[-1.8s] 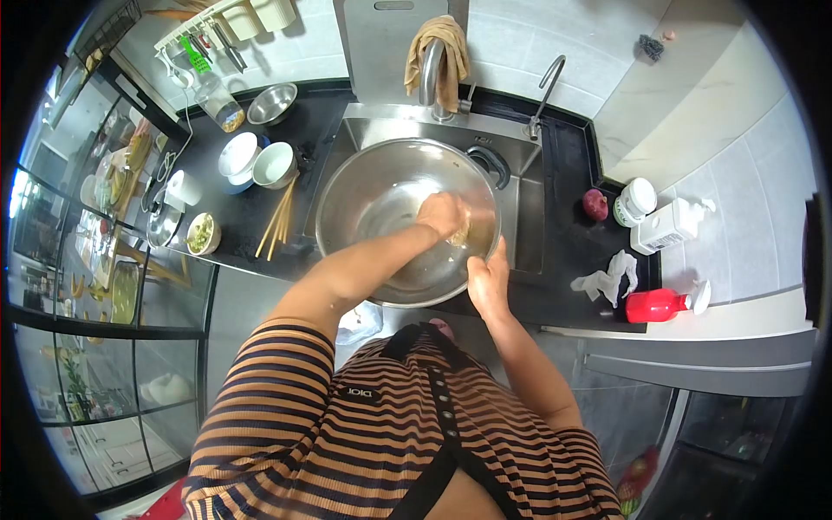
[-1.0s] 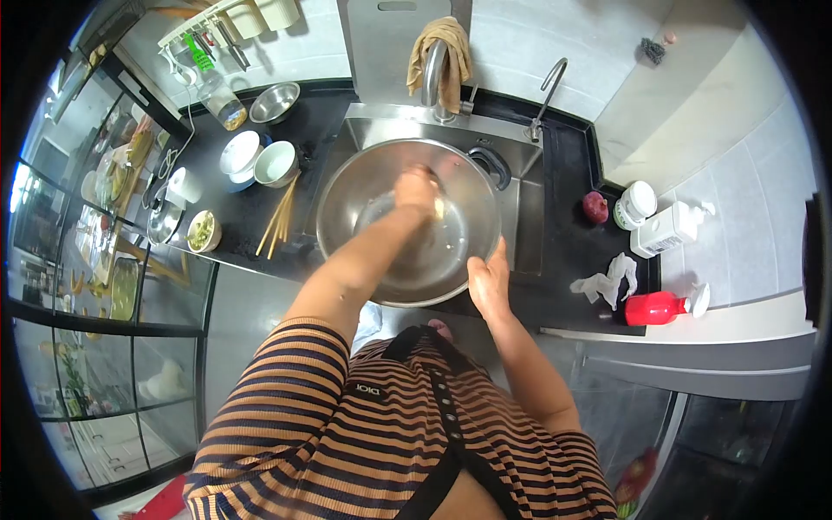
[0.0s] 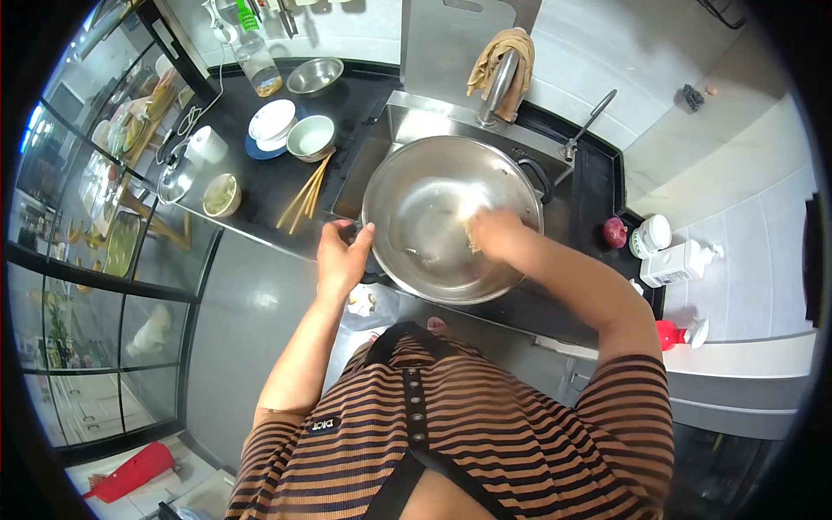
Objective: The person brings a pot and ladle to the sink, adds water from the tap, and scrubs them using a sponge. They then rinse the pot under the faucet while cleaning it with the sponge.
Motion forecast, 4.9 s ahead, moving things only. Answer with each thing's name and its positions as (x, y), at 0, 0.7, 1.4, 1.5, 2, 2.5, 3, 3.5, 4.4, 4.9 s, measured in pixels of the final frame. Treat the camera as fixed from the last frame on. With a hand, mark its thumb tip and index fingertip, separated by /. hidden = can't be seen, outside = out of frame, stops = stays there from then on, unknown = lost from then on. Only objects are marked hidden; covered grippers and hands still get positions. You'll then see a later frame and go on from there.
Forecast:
tan loofah sponge: (476, 230) (403, 205) (461, 219) (436, 252) (431, 216) (438, 218) (442, 222) (442, 222) (423, 230) (448, 229)
left hand: (368, 227)/(345, 224) (354, 223)/(355, 237) stops
right hand: (487, 243)/(480, 227) (417, 215)/(415, 206) (463, 231)/(464, 224) (449, 265)/(451, 260) (444, 228)/(443, 215) (455, 230)/(449, 219) (456, 230)/(451, 218) (456, 228)/(453, 217) (437, 238)/(432, 229) (463, 232)/(458, 223)

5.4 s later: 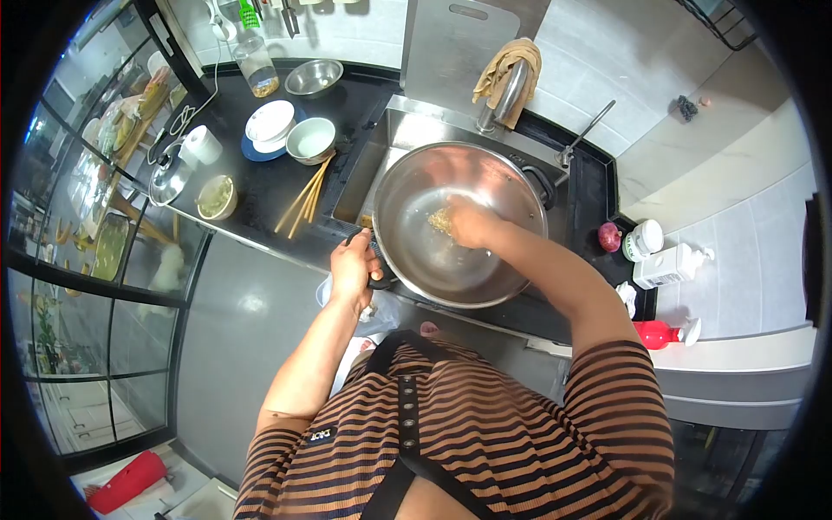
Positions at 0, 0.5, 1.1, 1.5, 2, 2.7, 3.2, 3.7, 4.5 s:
tan loofah sponge: (443, 221) (457, 224) (444, 289) (426, 173) (455, 294) (429, 286) (486, 284) (440, 187) (519, 197)
right hand: (462, 230)/(457, 223) (471, 237)/(468, 227) (453, 293)/(447, 284) (434, 180)/(433, 171) (454, 304)/(468, 301) (418, 285)/(421, 290) (493, 287)/(491, 281) (450, 194)/(449, 187) (516, 187)/(522, 190)

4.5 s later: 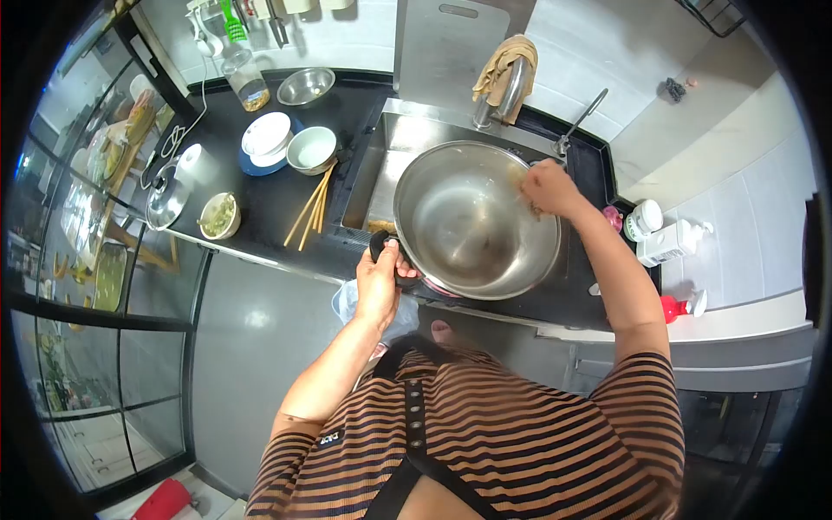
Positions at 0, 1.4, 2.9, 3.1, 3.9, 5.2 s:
large steel pot with black handles: (477, 220) (439, 191) (483, 182) stops
tan loofah sponge: (528, 190) (452, 251) hidden hidden hidden hidden
steel faucet lever: hidden (510, 109) (510, 109) (510, 109) (512, 110) (533, 103)
left hand: (394, 240)/(396, 251) (443, 79)/(445, 87) (395, 188)/(404, 195) (393, 193)/(403, 199) (392, 194)/(403, 200) (400, 195)/(405, 202)
right hand: (525, 181)/(530, 183) (482, 223)/(468, 227) (522, 196)/(517, 195) (521, 139)/(517, 131) (516, 117)/(516, 114) (418, 194)/(413, 182)

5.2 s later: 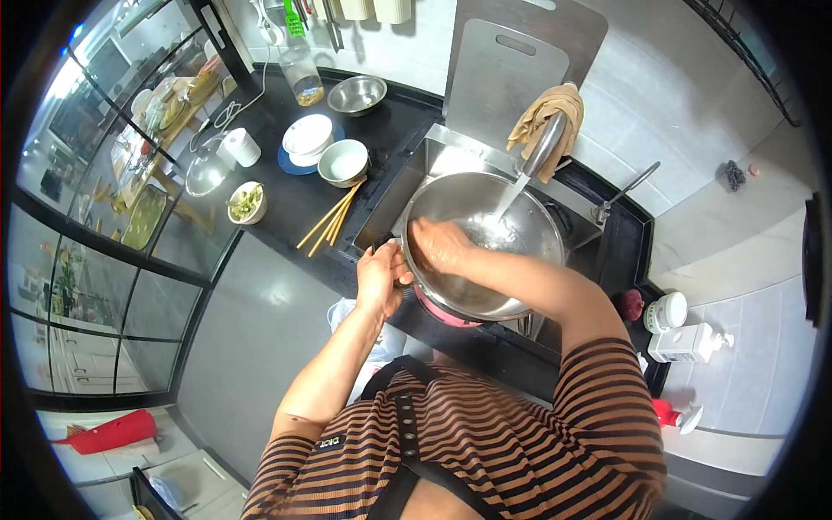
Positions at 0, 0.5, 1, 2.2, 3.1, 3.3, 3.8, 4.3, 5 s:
large steel pot with black handles: (484, 247) (481, 248) (483, 252) (482, 249) (455, 274) (452, 278) (444, 279) (447, 278) (457, 274)
tan loofah sponge: hidden hidden (418, 258) (441, 296) stops
left hand: (393, 240)/(395, 249) (391, 244)/(393, 254) (389, 244)/(391, 255) (384, 253)/(389, 261) (358, 261)/(357, 270) (356, 260)/(357, 270) (348, 252)/(358, 268) stops
right hand: (424, 237)/(422, 223) (515, 237)/(515, 235) (416, 245)/(413, 258) (553, 158)/(550, 161) (485, 256)/(475, 233) (452, 267)/(453, 238) (418, 177)/(439, 195) (378, 221)/(385, 238) (392, 293)/(380, 292)

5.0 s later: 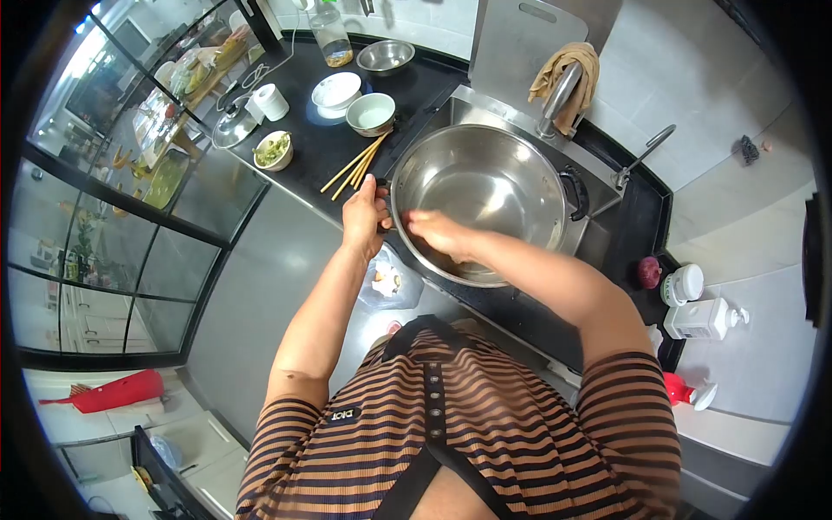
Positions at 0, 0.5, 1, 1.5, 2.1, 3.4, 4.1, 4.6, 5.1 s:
right hand: (413, 222)/(401, 223) (418, 224)/(403, 209) (420, 236)/(398, 219) (422, 236)/(404, 220) (425, 235)/(405, 218) (404, 194)/(403, 205) (436, 261)/(429, 259) (458, 270)/(445, 271) (441, 258)/(430, 262)

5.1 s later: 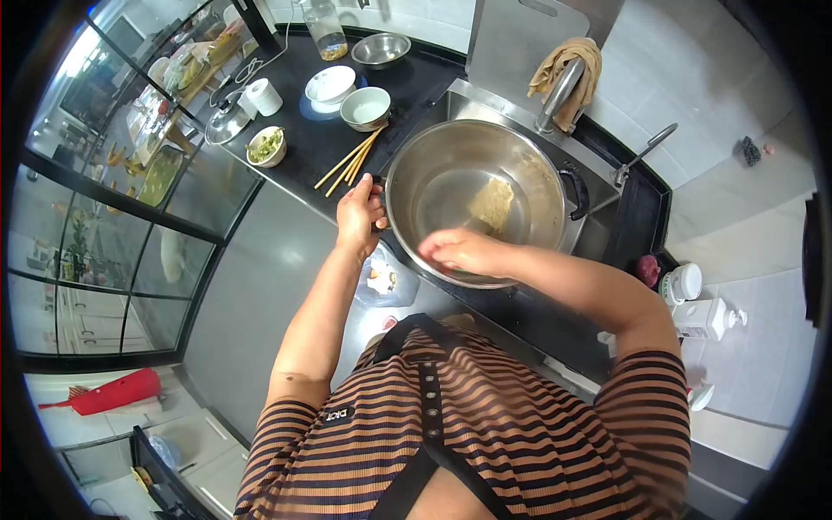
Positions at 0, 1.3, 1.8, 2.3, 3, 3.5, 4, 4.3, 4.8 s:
large steel pot with black handles: (474, 204) (470, 220) (469, 222) (470, 220) (471, 219) (470, 219) (470, 218) (469, 220) (465, 222)
tan loofah sponge: (491, 204) (491, 204) (474, 252) (395, 254) (478, 266) stops
left hand: (365, 175)/(375, 191) (365, 159)/(376, 175) (362, 168)/(372, 182) (362, 170)/(370, 183) (363, 169)/(372, 184) (362, 167)/(372, 183) (367, 161)/(376, 176) (366, 147)/(375, 159) (379, 214)/(383, 209)
right hand: (438, 259)/(426, 262) (431, 278)/(413, 278) (455, 234)/(461, 213) (394, 228)/(399, 234) (425, 254)/(416, 229) (453, 234)/(446, 204) (411, 271)/(415, 280) (394, 264)/(398, 257) (386, 238)/(370, 232)

